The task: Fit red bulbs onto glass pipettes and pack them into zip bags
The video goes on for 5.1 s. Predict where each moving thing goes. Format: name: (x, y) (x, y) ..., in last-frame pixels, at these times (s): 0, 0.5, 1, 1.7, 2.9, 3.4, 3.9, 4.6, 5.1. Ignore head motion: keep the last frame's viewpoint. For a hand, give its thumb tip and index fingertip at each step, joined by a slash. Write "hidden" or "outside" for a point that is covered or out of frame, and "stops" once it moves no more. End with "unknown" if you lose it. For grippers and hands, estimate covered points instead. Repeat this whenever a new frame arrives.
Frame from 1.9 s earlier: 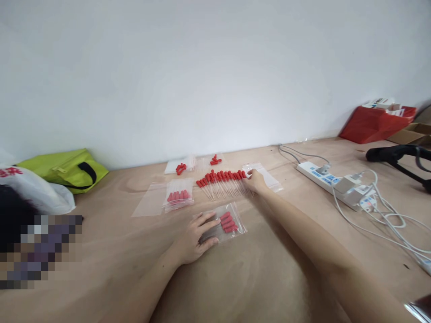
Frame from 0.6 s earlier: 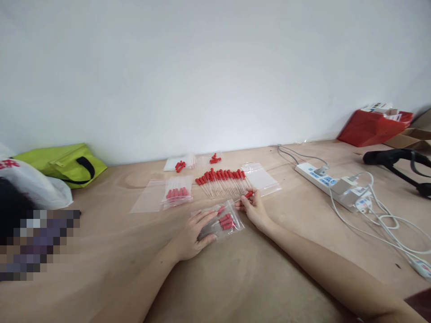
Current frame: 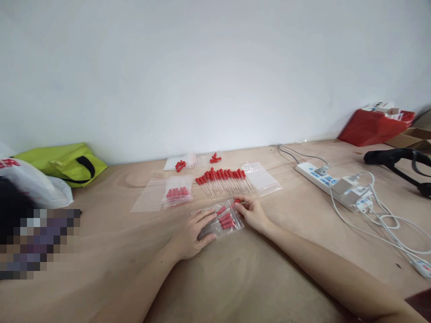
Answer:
clear zip bag: (221, 221) (221, 221) (222, 224) (218, 213) (179, 188) stops
clear zip bag: (148, 196) (148, 196) (148, 196) (148, 196) (148, 189) (130, 179) (221, 220) stops
glass pipette with red bulb: (235, 204) (222, 213) hidden hidden hidden hidden hidden hidden hidden
left hand: (214, 235)/(219, 215) (213, 234)/(219, 212) (214, 238)/(221, 216) (199, 208)/(191, 206) (163, 185)/(157, 182) (130, 188)/(125, 182) (214, 224)/(217, 216) (216, 230)/(219, 216) (216, 230)/(220, 215)
right hand: (234, 204)/(234, 199) (228, 209)/(230, 206) (228, 212)/(232, 205) (234, 199)/(239, 204) (235, 214)/(236, 213) (235, 213)/(236, 213) (235, 208)/(235, 213) (240, 219)/(238, 220) (240, 223)/(236, 222)

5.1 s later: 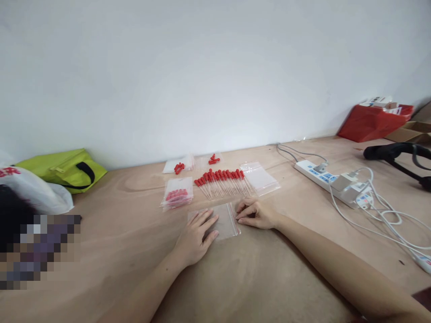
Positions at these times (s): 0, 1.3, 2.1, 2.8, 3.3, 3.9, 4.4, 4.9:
glass pipette with red bulb: (243, 178) (243, 178) (242, 174) (255, 190) (234, 205) (225, 220) stops
left hand: (216, 232)/(219, 217) (214, 231)/(217, 215) (211, 232)/(214, 218) (212, 231)/(214, 218) (211, 230)/(214, 213) (211, 231)/(215, 218) (210, 231)/(215, 225) (212, 234)/(216, 224)
right hand: (239, 224)/(235, 223) (231, 233)/(221, 231) (238, 172)/(239, 171) (261, 179)/(263, 182) (241, 197)/(244, 199) (233, 219)/(235, 219) (245, 181)/(244, 176) (247, 179)/(250, 169)

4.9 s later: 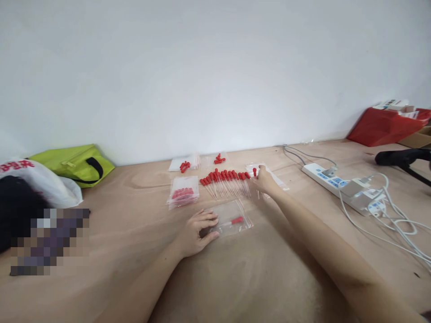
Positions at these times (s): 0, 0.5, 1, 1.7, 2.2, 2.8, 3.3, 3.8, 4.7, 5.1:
glass pipette with red bulb: (256, 176) (256, 193) (234, 212) (230, 216) (230, 216) hidden hidden hidden hidden hidden
glass pipette with red bulb: hidden (249, 179) (249, 179) (250, 177) (266, 190) (255, 197) (236, 213) (231, 215) hidden hidden
glass pipette with red bulb: hidden hidden hidden hidden hidden hidden (245, 179) (245, 179) (248, 178) (263, 189)
left hand: (217, 234)/(221, 224) (217, 232)/(219, 214) (216, 232)/(217, 218) (217, 232)/(219, 222) (217, 232)/(222, 221) (217, 232)/(222, 217) (218, 232)/(222, 216) (218, 232)/(221, 216) stops
right hand: (253, 179)/(256, 169) (253, 192)/(257, 187) (238, 211)/(243, 209) (251, 180)/(251, 174) (260, 188)/(267, 179) (252, 195)/(254, 192) (236, 209)/(241, 210) (241, 215)/(242, 218) (246, 181)/(246, 176) (257, 189)/(263, 180)

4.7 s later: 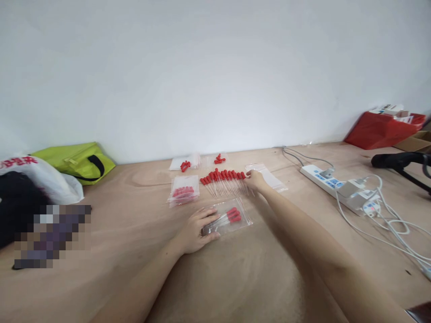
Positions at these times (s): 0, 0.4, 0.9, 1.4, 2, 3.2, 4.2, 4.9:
glass pipette with red bulb: (247, 178) (261, 188) (251, 195) (246, 199) (233, 208) hidden hidden hidden
glass pipette with red bulb: hidden hidden (244, 178) (244, 178) (244, 178) (245, 178) (243, 197) (231, 206)
right hand: (246, 181)/(245, 176) (256, 189)/(262, 180) (249, 195)/(250, 195) (243, 195)/(251, 195) (236, 204)/(238, 203) (241, 178)/(242, 173) (239, 197)/(244, 197) (234, 198)/(239, 201)

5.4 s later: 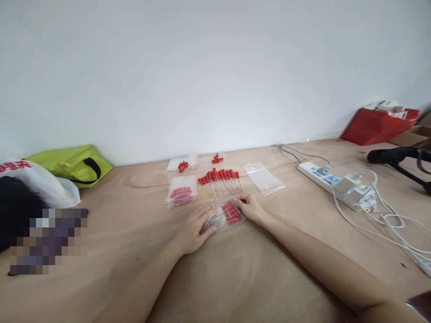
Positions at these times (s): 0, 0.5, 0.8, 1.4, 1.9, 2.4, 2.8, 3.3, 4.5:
clear zip bag: (223, 215) (226, 215) (232, 208) (256, 177) stops
clear zip bag: (264, 179) (264, 179) (264, 179) (267, 181) (269, 182) (269, 177) (244, 177) (228, 218) (219, 226)
left hand: (214, 227)/(218, 211) (214, 229)/(222, 218) (212, 226)/(217, 208) (212, 226)/(216, 209) (213, 226)/(217, 213) (212, 226)/(216, 216) (212, 225)/(214, 206) (214, 230)/(222, 220) (221, 233)/(224, 217)
right hand: (232, 198)/(234, 205) (232, 204)/(240, 206) (239, 193)/(240, 196) (259, 177)/(259, 177) (274, 184)/(283, 182) (279, 172)/(282, 174) (248, 190)/(245, 190) (236, 204)/(236, 197) (231, 217)/(231, 213)

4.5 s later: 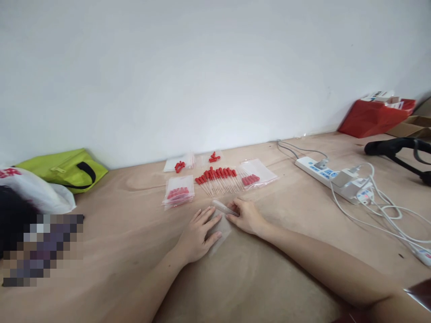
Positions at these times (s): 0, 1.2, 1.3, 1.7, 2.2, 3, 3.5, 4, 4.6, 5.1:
clear zip bag: (217, 226) (218, 225) (218, 225) (219, 224) (219, 216) (224, 217) stops
glass pipette with red bulb: hidden hidden (236, 176) (236, 176) (236, 176) (235, 174) (251, 188) (234, 205) (225, 216) (227, 220)
left hand: (220, 233)/(222, 217) (219, 235)/(223, 218) (219, 235)/(223, 218) (218, 235)/(221, 213) (216, 228)/(216, 211) (216, 229)/(215, 213) (216, 228)/(215, 211) (212, 229)/(215, 215) (212, 228)/(216, 214) (212, 227)/(210, 227)
right hand: (229, 217)/(229, 212) (230, 212)/(231, 208) (231, 210)/(233, 210) (227, 216)/(223, 202) (230, 204)/(228, 190) (236, 174)/(236, 168) (248, 189)/(252, 179) (236, 203)/(236, 199) (233, 212)/(228, 198) (234, 180)/(234, 175)

